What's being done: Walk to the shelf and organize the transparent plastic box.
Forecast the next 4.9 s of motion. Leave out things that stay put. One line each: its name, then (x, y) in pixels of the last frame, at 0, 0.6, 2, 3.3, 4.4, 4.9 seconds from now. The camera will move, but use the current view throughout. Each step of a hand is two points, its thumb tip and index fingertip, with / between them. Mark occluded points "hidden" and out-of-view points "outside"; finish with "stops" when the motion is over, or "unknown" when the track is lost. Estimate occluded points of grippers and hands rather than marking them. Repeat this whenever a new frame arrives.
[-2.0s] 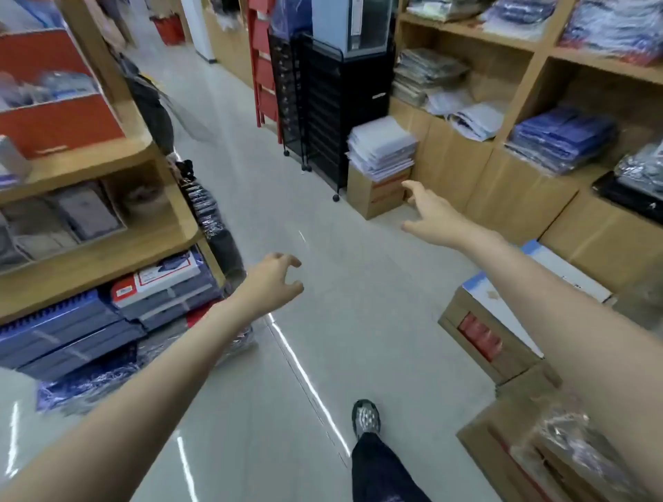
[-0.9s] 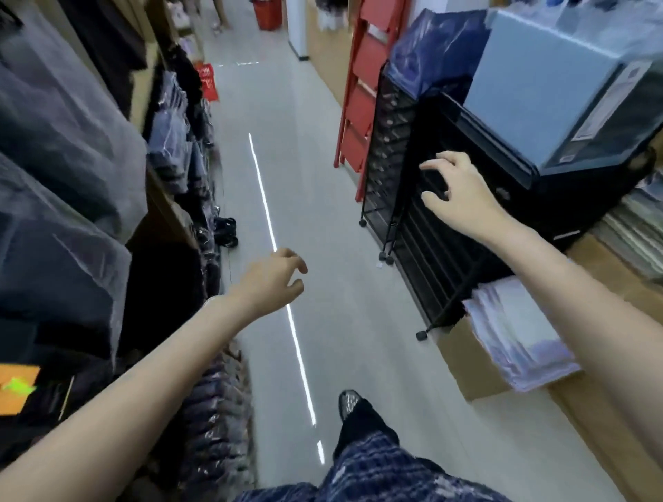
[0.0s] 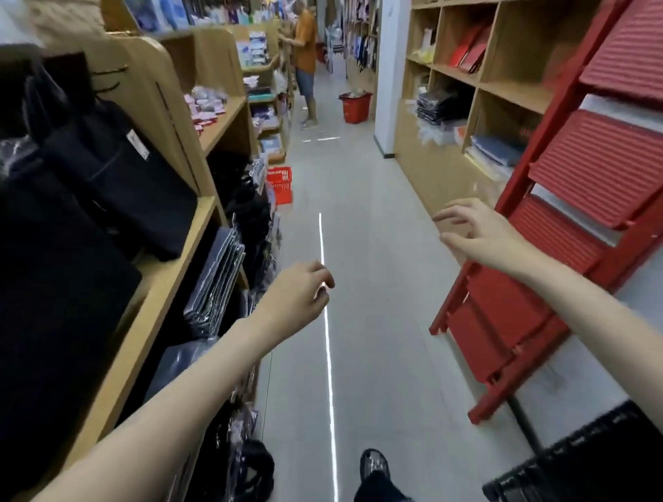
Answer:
clear round jar of silver pins: hidden hidden (209, 82) (200, 90) (181, 95) (176, 139)
clear round jar with pink sticker: hidden hidden (215, 91) (209, 89) (176, 90) (154, 120)
clear round jar of clips: hidden hidden (225, 96) (215, 95) (183, 100) (164, 132)
left hand: (321, 286)/(329, 283) (291, 147)/(290, 154) (223, 94)/(211, 91) (206, 96)/(193, 86) (187, 87)/(172, 91) (183, 136)/(169, 133)
right hand: (440, 233)/(428, 219) (314, 128)/(308, 126) (231, 101)/(219, 95) (216, 94)/(206, 85) (188, 96)/(175, 82) (172, 122)/(151, 111)

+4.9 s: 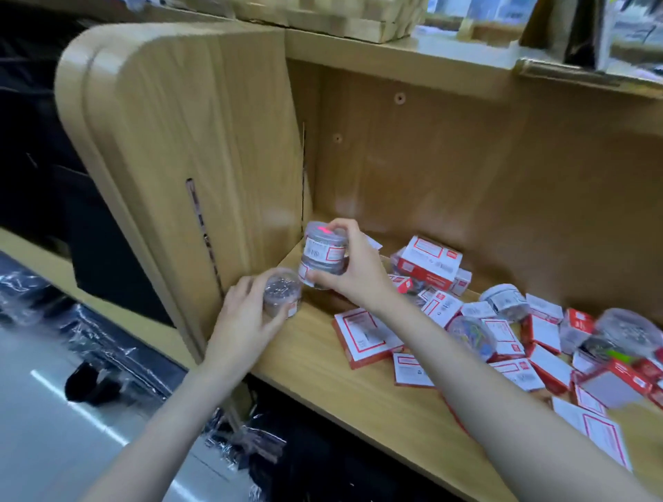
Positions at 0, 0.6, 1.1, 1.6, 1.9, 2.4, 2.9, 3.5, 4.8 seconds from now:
clear round jar of silver pins: (282, 291) (277, 273) (279, 268) stops
clear round jar with pink sticker: (325, 243) (323, 244) (317, 283) stops
clear round jar of clips: (319, 272) (302, 250) stops
flat red and white paper box: hidden hidden (328, 262) (366, 284) (416, 293) (420, 290) stops
left hand: (286, 306)/(277, 273) (269, 310)/(282, 273) (287, 316)/(291, 277) (302, 313)/(313, 287) (358, 313)/(368, 282) (449, 321)/(461, 303) outside outside outside
right hand: (303, 275)/(324, 229) (319, 263)/(325, 238) (347, 292)/(347, 245) (364, 296)/(364, 263) (421, 329)/(423, 288) (577, 371)/(593, 343) outside outside outside

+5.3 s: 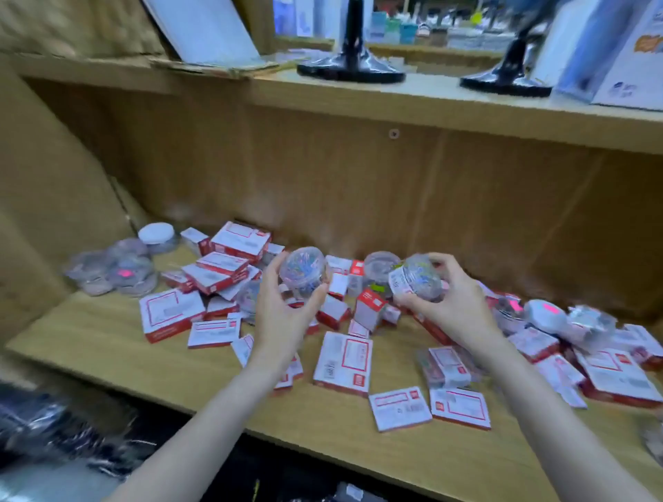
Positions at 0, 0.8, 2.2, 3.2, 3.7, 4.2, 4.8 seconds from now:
clear jar of colored paper clips: (304, 271) (100, 297) (92, 296) stops
clear jar of colored paper clips: (417, 279) (162, 247) (176, 251) stops
wide clear jar of colored paper clips: (250, 300) hidden (212, 252) (134, 249) stops
white-lidded jar of metal clips: (309, 266) (309, 266) (307, 246) (171, 230) stops
clear pin jar with green sticker: (380, 271) (380, 271) (380, 271) (380, 271) (383, 269) (460, 296) (521, 317)
left hand: (331, 286)/(296, 252) (113, 319)/(87, 276) (230, 261)/(207, 233) (130, 288)/(127, 262) (242, 275)/(254, 256) (462, 328)/(470, 269) (530, 355)/(505, 304)
right hand: (393, 299)/(415, 262) (172, 248)/(164, 226) (289, 253)/(308, 233) (226, 229)/(222, 219) (363, 280)/(396, 261) (483, 307)/(488, 291) (606, 353)/(636, 317)

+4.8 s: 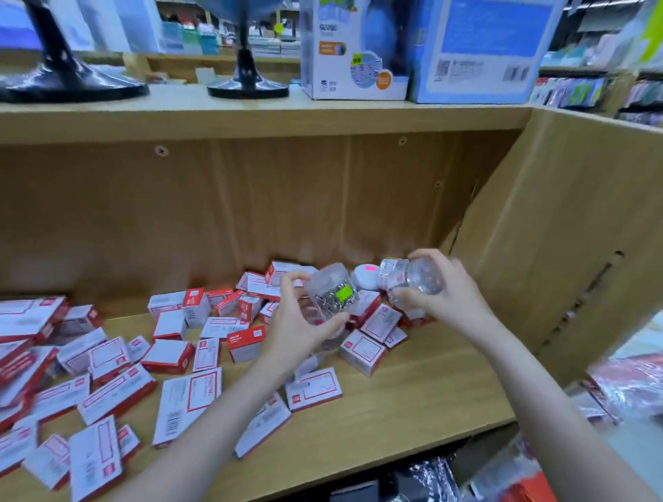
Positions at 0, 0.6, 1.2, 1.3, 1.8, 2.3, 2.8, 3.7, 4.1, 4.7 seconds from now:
clear pin jar with green sticker: (331, 290) outside outside outside stops
clear round jar of metal tacks: (414, 277) (40, 310) outside outside outside stops
clear round jar with red-white label: (388, 276) (388, 276) (388, 276) (388, 276) (388, 276) (388, 276) (387, 260) (312, 231) (43, 296) outside
clear pin jar with pink sticker: (342, 286) (342, 286) (342, 286) (342, 286) (342, 286) (342, 286) (342, 286) (287, 264) outside outside
left hand: (347, 319)/(317, 283) outside outside outside outside (246, 356)/(261, 328) (344, 330)/(326, 303) (310, 278)/(281, 239) outside outside
right hand: (392, 294)/(403, 258) (29, 343)/(38, 284) outside outside (126, 314)/(118, 289) (376, 301)/(401, 269) (367, 275)/(388, 249) (290, 257)/(303, 212) outside/(29, 286) outside

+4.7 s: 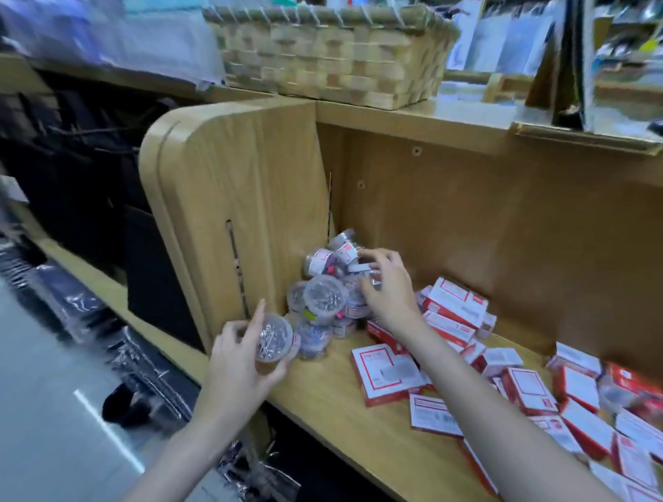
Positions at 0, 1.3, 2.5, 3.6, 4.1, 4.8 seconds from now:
white-lidded jar with pink sticker: hidden hidden outside (465, 302) (376, 248) (352, 276)
clear rectangular box of colored clips: hidden hidden outside (368, 355) hidden hidden
left hand: (289, 360)/(262, 296) (543, 418)/(556, 376) outside (412, 349)/(402, 332) (363, 351)/(360, 335) (356, 387)/(357, 343)
right hand: (365, 279)/(357, 253) outside outside (448, 316)/(460, 290) (378, 257)/(376, 240) (386, 268)/(376, 266)

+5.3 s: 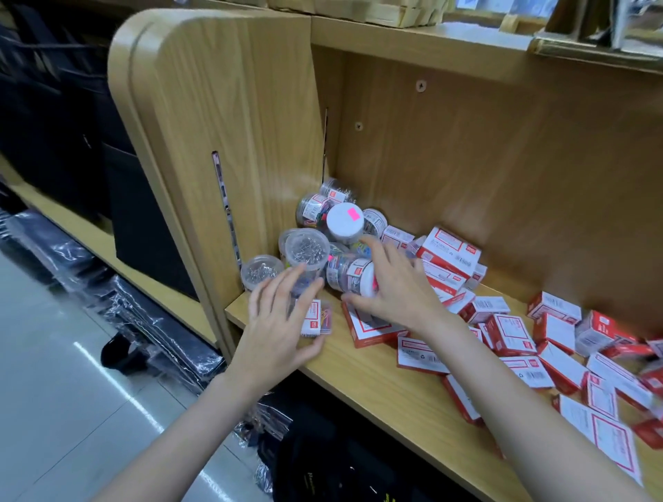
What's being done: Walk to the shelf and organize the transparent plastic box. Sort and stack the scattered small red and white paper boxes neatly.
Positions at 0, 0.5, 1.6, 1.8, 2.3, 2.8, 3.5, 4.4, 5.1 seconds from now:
white-lidded jar with pink sticker: (351, 274) (346, 243) (343, 227) (343, 227) (343, 227) hidden hidden hidden hidden
clear rectangular box of colored clips: (314, 318) (309, 316) (294, 314) (294, 314) (294, 314) hidden hidden hidden hidden
left hand: (324, 326)/(314, 277) (328, 319)/(299, 259) (354, 319)/(361, 277) (408, 329)/(426, 289) outside outside outside outside outside
right hand: (342, 289)/(360, 235) (340, 258)/(349, 199) (466, 293)/(462, 274) (563, 362)/(562, 343) outside outside outside outside outside

